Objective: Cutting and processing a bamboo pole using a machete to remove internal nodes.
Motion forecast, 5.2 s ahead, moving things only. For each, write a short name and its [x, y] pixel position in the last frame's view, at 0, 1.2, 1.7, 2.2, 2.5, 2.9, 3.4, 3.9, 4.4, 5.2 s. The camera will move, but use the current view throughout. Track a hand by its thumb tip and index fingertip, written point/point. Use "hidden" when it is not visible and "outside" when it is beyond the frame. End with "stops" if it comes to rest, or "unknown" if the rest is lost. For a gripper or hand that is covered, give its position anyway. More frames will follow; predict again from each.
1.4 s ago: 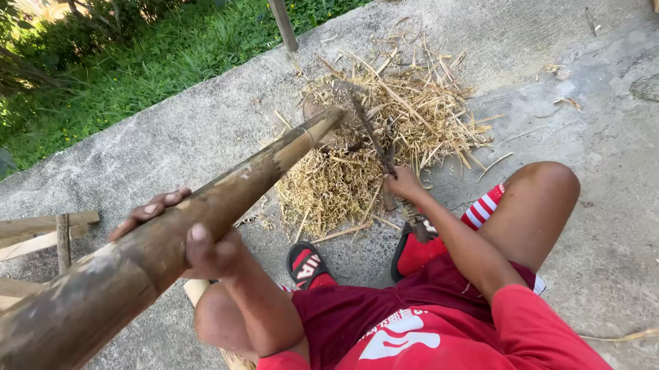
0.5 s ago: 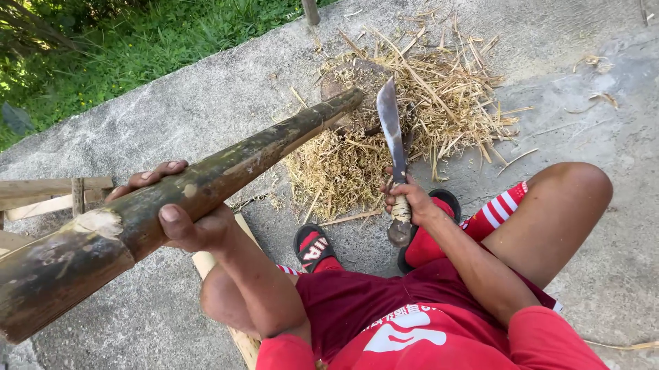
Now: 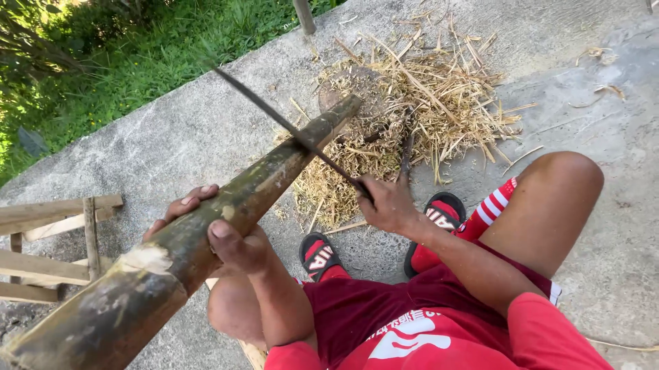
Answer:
bamboo pole: [221, 214] [227, 214] [219, 214] [219, 216] [219, 217] [215, 213] [215, 209] [222, 211] [211, 208] [205, 208]
machete with wrapped handle: [314, 150] [323, 131] [322, 130] [316, 141] [335, 128] [351, 119] [296, 149] [274, 153] [319, 119] [332, 120]
left hand: [212, 222]/[147, 229] [206, 230]/[141, 237] [199, 225]/[140, 231] [202, 227]/[133, 235] [200, 224]/[137, 232] [197, 224]/[135, 232] [195, 221]/[133, 232] [202, 224]/[141, 229] [193, 220]/[132, 224] [184, 219]/[122, 229]
right hand: [362, 194]/[361, 190] [361, 169]/[366, 173] [366, 170]/[373, 171] [363, 172]/[370, 176] [368, 165]/[375, 165] [381, 162]/[384, 168] [345, 187]/[355, 194] [346, 189]/[353, 197] [355, 168]/[363, 180] [361, 161]/[369, 175]

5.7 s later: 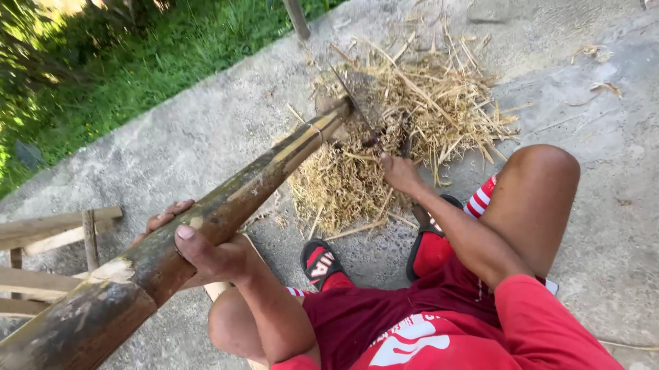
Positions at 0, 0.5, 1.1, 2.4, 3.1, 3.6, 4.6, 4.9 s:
machete with wrapped handle: [366, 123] [302, 146] [314, 137] [344, 125] [301, 152] [318, 129] [302, 151] [329, 128]
left hand: [182, 231]/[128, 241] [185, 224]/[129, 235] [179, 224]/[114, 252] [180, 230]/[120, 254] [181, 222]/[116, 252] [176, 218]/[119, 245] [172, 223]/[128, 242] [173, 225]/[125, 249]
right hand: [381, 153]/[385, 175] [344, 187]/[351, 199] [353, 177]/[362, 185] [370, 155]/[376, 178] [343, 181]/[351, 193] [354, 171]/[363, 187] [345, 183]/[355, 196] [358, 162]/[366, 180]

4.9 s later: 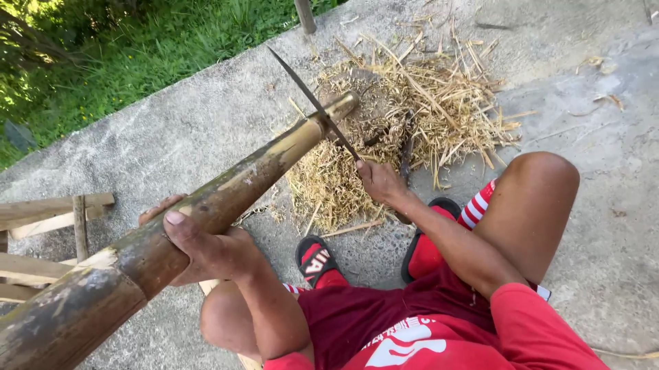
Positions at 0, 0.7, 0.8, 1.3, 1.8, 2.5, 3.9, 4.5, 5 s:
bamboo pole: [199, 211] [195, 211] [196, 211] [192, 212] [196, 212] [193, 210] [234, 211] [243, 208] [239, 200]
machete with wrapped handle: [329, 123] [308, 140] [335, 120] [324, 122] [304, 140] [342, 130] [291, 153] [319, 134] [329, 133]
left hand: [170, 217]/[120, 240] [162, 216]/[106, 246] [167, 216]/[119, 233] [165, 219]/[113, 240] [168, 217]/[111, 246] [168, 215]/[114, 237] [219, 221]/[151, 233] [231, 221]/[157, 235] [225, 210]/[157, 225]
right hand: [358, 159]/[365, 177] [349, 172]/[357, 184] [359, 162]/[362, 180] [357, 162]/[364, 179] [348, 175]/[355, 185] [366, 161]/[373, 175] [349, 182]/[347, 168] [362, 168]/[364, 164] [367, 161]/[373, 163]

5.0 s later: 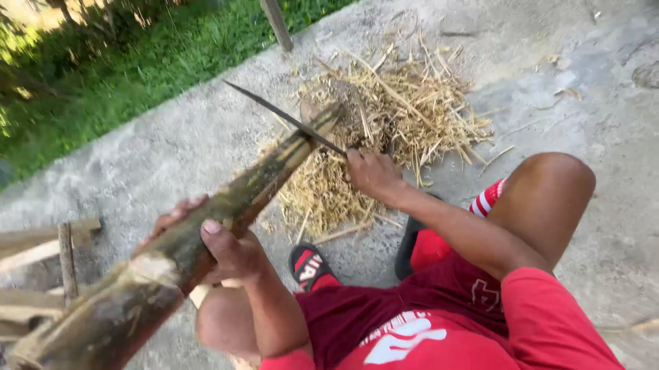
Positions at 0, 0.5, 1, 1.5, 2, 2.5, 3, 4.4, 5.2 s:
bamboo pole: [221, 211] [210, 220] [207, 222] [201, 228] [199, 223] [201, 220] [193, 221] stops
machete with wrapped handle: [312, 134] [294, 153] [276, 161] [277, 155] [317, 130] [323, 120] [364, 124] [307, 129] [321, 119]
left hand: [207, 223]/[137, 245] [192, 237]/[120, 256] [186, 242]/[111, 267] [175, 247]/[100, 270] [180, 236]/[104, 264] [184, 235]/[112, 261] [166, 235]/[94, 273] [173, 237]/[111, 262] [162, 233]/[119, 245]
right hand: [353, 159]/[359, 161] [346, 174]/[349, 172] [338, 174]/[337, 170] [337, 166]/[340, 166] [351, 157]/[355, 161] [363, 149]/[364, 155] [384, 153]/[386, 155] [348, 154]/[348, 160] [357, 148]/[356, 153]

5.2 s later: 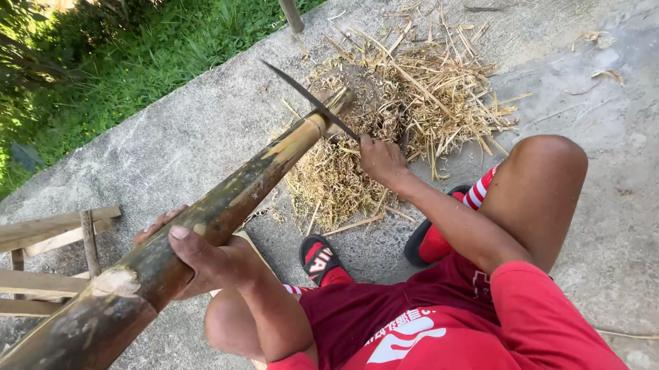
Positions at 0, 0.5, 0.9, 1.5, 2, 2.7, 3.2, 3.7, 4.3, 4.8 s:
bamboo pole: [204, 218] [201, 216] [203, 222] [195, 221] [194, 213] stops
machete with wrapped handle: [332, 116] [309, 128] [320, 131] [317, 129] [293, 145] [300, 134] [334, 119] [327, 123] [299, 134] [329, 118]
left hand: [172, 231]/[133, 242] [167, 227]/[123, 248] [166, 228]/[131, 245] [158, 231]/[120, 248] [156, 230]/[119, 258] [149, 262]/[111, 266] [183, 217]/[147, 274] [164, 251]/[112, 265] [149, 259]/[112, 271] [153, 256]/[110, 272]
right hand: [367, 145]/[367, 150] [355, 155]/[356, 162] [357, 155]/[360, 161] [358, 152]/[359, 154] [345, 163]/[346, 164] [341, 159]/[345, 156] [367, 145]/[367, 149] [362, 148]/[364, 151] [343, 162]/[345, 161] [359, 148]/[361, 151]

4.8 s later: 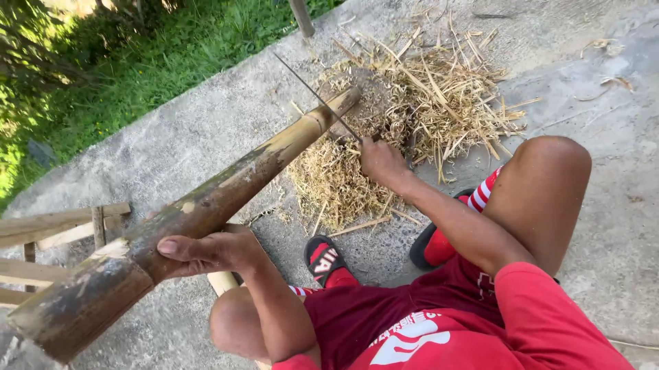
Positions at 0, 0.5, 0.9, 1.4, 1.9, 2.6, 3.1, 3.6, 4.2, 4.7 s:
machete with wrapped handle: [338, 117] [319, 123] [314, 126] [300, 142] [348, 125] [340, 145] [331, 137] [322, 129] [339, 125] [348, 118]
left hand: [163, 244]/[121, 260] [156, 242]/[119, 260] [151, 239]/[115, 258] [151, 233]/[117, 260] [141, 231]/[94, 236] [136, 228]/[107, 242] [161, 227]/[111, 256] [179, 229]/[116, 252] [180, 220]/[120, 237] [160, 240]/[102, 227]
right hand: [367, 148]/[368, 151] [356, 157]/[360, 165] [354, 160]/[357, 167] [345, 165]/[350, 171] [356, 142]/[349, 134] [342, 155]/[344, 162] [341, 161]/[343, 161] [361, 160]/[361, 161] [365, 152]/[363, 144] [365, 146]/[370, 154]

